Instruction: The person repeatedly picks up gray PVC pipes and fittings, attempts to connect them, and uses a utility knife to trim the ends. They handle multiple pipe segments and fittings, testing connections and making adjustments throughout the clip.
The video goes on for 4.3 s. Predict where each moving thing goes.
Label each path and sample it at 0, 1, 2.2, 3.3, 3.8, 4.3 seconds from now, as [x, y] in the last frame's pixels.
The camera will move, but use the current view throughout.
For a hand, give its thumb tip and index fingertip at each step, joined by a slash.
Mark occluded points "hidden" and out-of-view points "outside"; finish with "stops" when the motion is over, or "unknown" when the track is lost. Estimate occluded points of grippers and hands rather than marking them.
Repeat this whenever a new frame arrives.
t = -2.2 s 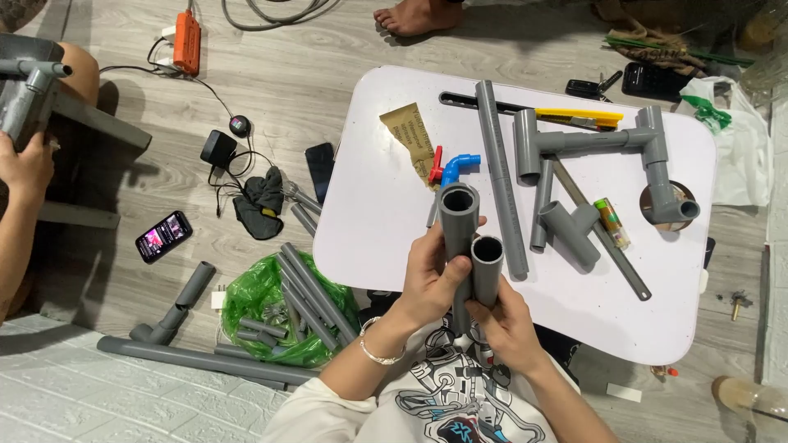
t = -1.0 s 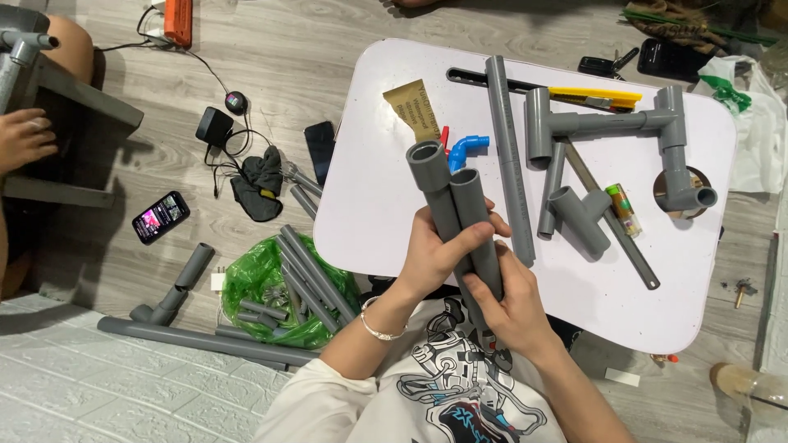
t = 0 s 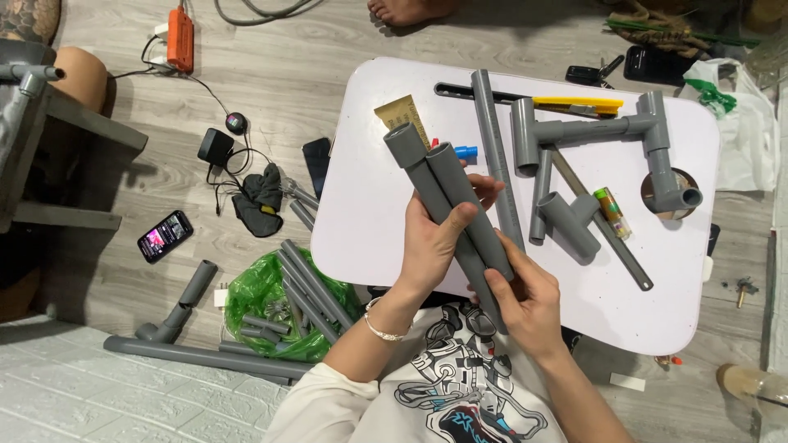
long gray PVC pipe with socket end: [453, 234] [476, 268] [353, 157] [350, 147] [349, 145] [351, 151]
short gray PVC pipe: [470, 215] [474, 223] [379, 153] hidden hidden hidden
left hand: [475, 203]/[465, 165] [490, 223]/[492, 210] [402, 169]/[401, 148] [393, 164]/[389, 151] [386, 172]/[380, 162] [390, 169]/[383, 163]
right hand: [487, 271]/[490, 235] [524, 295]/[508, 253] [439, 198]/[423, 164] [323, 151]/[340, 150] [320, 156]/[333, 145] [319, 165]/[331, 147]

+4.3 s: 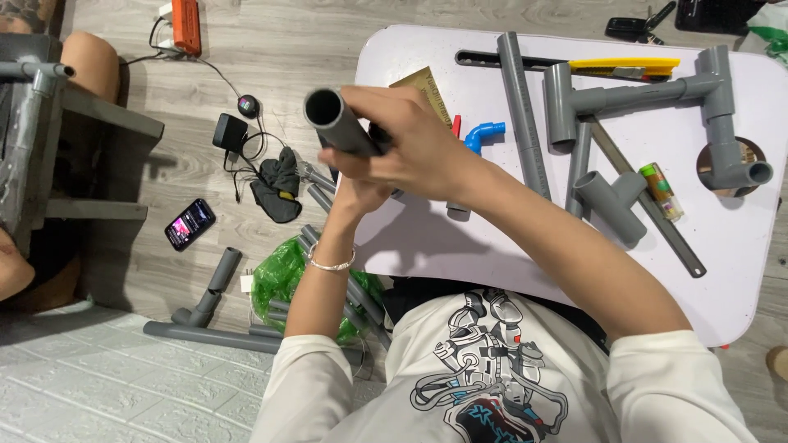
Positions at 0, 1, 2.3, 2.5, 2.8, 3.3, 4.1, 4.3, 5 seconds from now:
long gray PVC pipe with socket end: [357, 141] [377, 175] [374, 166] [374, 153] [379, 132] [372, 118] [372, 107] [377, 116] [381, 112]
short gray PVC pipe: hidden [396, 147] [404, 139] [405, 131] [408, 113] [400, 105] [401, 92] [405, 100] [412, 97]
long gray PVC pipe with middle seam: [526, 133] [551, 104] [475, 133] [450, 131] [443, 113] [670, 73] [731, 30] [571, 48] [668, 41]
left hand: [402, 156]/[394, 150] [425, 157]/[413, 147] [425, 166]/[415, 135] [426, 157]/[417, 134] [423, 143]/[414, 128] [419, 137]/[413, 128] [422, 125]/[415, 107] [425, 133]/[417, 121] [426, 135]/[422, 124]
right hand: [320, 163]/[333, 140] [596, 225]/[601, 190] [555, 269]/[587, 211] [527, 275]/[551, 213] [521, 256]/[541, 193] [654, 223]/[749, 144] [676, 227]/[755, 165] [609, 213]/[653, 155] [659, 209]/[765, 124]

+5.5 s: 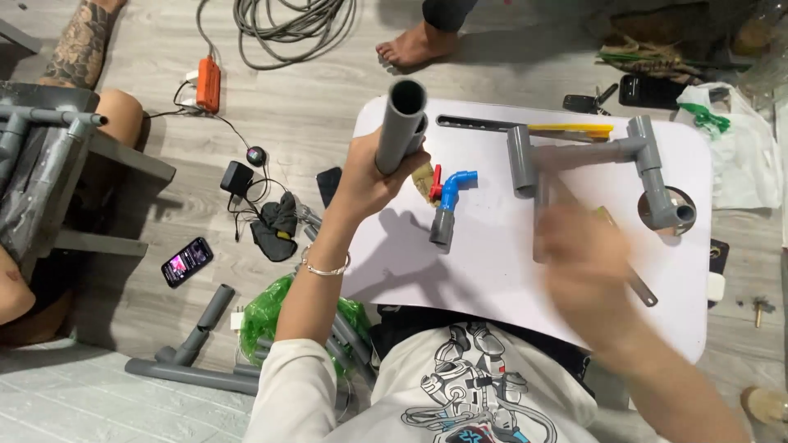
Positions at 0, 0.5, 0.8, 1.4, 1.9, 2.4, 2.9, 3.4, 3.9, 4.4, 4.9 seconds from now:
long gray PVC pipe with socket end: [394, 143] [395, 142] [391, 141] [398, 145] [407, 142] [398, 144] [397, 140] [407, 140] [417, 132] [389, 143] [346, 174]
short gray PVC pipe: [419, 132] [420, 135] [417, 133] [421, 139] [430, 137] [423, 135] [423, 130] [427, 135] [420, 137] [412, 138] [395, 179]
long gray PVC pipe with middle seam: [501, 109] [440, 120] [520, 126] [743, 146] [474, 106] [758, 194] [460, 105] [706, 71] [452, 123] [618, 95] [523, 126]
left hand: [431, 152]/[418, 155] [428, 162]/[423, 147] [428, 162]/[425, 147] [427, 165]/[420, 153] [431, 166]/[425, 154] [430, 162]/[425, 149] [436, 158]/[432, 146] [435, 163]/[428, 149] [444, 158]/[432, 154] [430, 164]/[433, 147] [413, 188]/[406, 165]
right hand: [559, 251]/[544, 238] [495, 221]/[504, 164] [550, 227]/[556, 167] [711, 215]/[700, 196] [541, 227]/[560, 162] [754, 245]/[699, 249] [533, 220]/[543, 159] [670, 189]/[734, 105] [514, 222]/[523, 159] [652, 211]/[632, 153] [607, 265]/[542, 243]

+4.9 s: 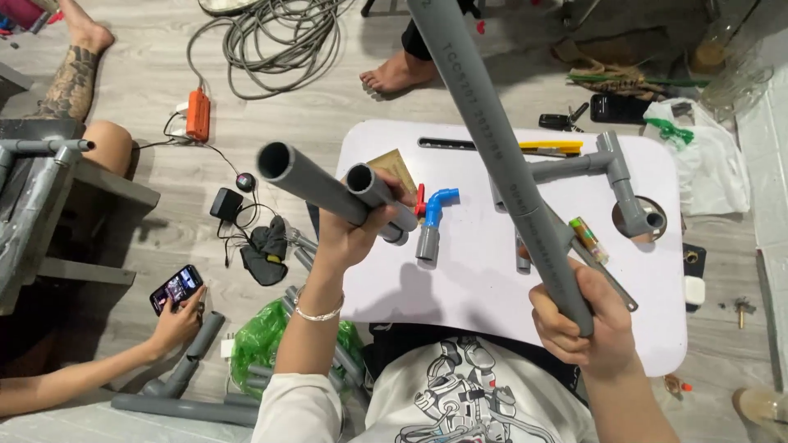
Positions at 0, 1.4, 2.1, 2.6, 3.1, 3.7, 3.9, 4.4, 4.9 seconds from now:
long gray PVC pipe with socket end: [335, 197] [345, 220] [308, 272] [296, 284] [285, 244] [341, 235] [346, 237] [345, 240] [300, 286]
short gray PVC pipe: [382, 199] [362, 209] [378, 273] [376, 278] [336, 235] [369, 231] [374, 234] [391, 247] [508, 266]
long gray PVC pipe with middle seam: [496, 145] [474, 223] stops
left hand: [399, 207]/[391, 185] [309, 194]/[328, 169] [329, 289]/[339, 244] [343, 296]/[363, 263] [329, 238]/[331, 219] [387, 236]/[382, 218] [394, 239]/[390, 222] [398, 259]/[407, 228] [336, 311]/[345, 230]
right hand: [583, 270]/[522, 252] [434, 317]/[468, 260] [452, 295]/[427, 283] [443, 295]/[414, 291] [428, 323]/[416, 300] [447, 314]/[437, 296] [448, 315]/[437, 297] [430, 300]/[438, 259] [524, 317]/[498, 299]

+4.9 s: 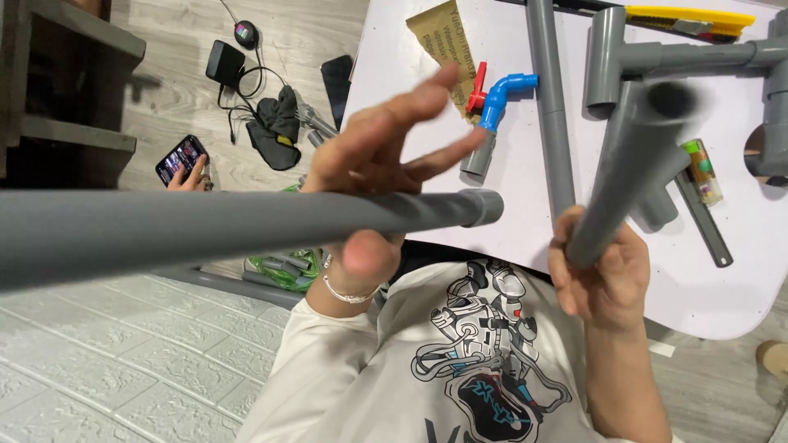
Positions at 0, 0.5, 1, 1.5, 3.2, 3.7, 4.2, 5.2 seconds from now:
long gray PVC pipe with socket end: [308, 221] [316, 161] [376, 94] [373, 95] [473, 190] [528, 137] [558, 170] [402, 193]
short gray PVC pipe: [622, 185] [665, 191] [533, 183] [530, 167] [547, 181] stops
left hand: [368, 259]/[388, 124] [384, 200]/[410, 82] [331, 55]/[369, 24] [324, 60]/[363, 20] [480, 192]/[486, 197] [517, 201]/[540, 142] [533, 233]/[554, 194] [427, 189]/[439, 213]
right hand: [616, 252]/[578, 220] [589, 277]/[584, 217] [524, 236]/[545, 205] [522, 225]/[549, 189] [507, 278]/[510, 246] unknown

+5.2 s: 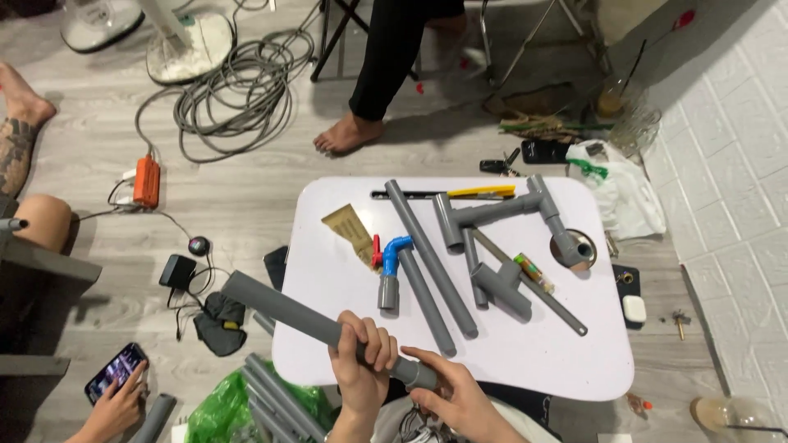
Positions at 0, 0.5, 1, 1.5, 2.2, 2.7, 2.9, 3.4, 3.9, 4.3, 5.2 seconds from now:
long gray PVC pipe with socket end: [332, 332] [319, 351] [342, 346] [350, 372] [309, 383] [281, 373] [282, 371] [307, 372] [278, 372] [310, 336] [336, 351]
short gray PVC pipe: [426, 302] [426, 302] [426, 302] [426, 302] [426, 302] [426, 302] [426, 302] [426, 302] [426, 302] [429, 312] [372, 350]
left hand: [348, 323]/[359, 339] [345, 344]/[360, 350] [364, 346]/[375, 355] [372, 403]/[366, 407] [346, 392]/[356, 403] [329, 363]/[333, 373] [323, 364]/[333, 374] [338, 382]/[357, 401] [319, 364]/[335, 382] [347, 320]/[353, 338] [388, 369]/[378, 310]
right hand: [414, 394]/[402, 352] [426, 382]/[420, 391] [397, 409]/[396, 379] outside [385, 441]/[383, 424] [408, 409]/[393, 380] [408, 410]/[394, 384] [418, 404]/[396, 395] [420, 407]/[401, 394] [424, 336]/[438, 311] [381, 346]/[372, 327]

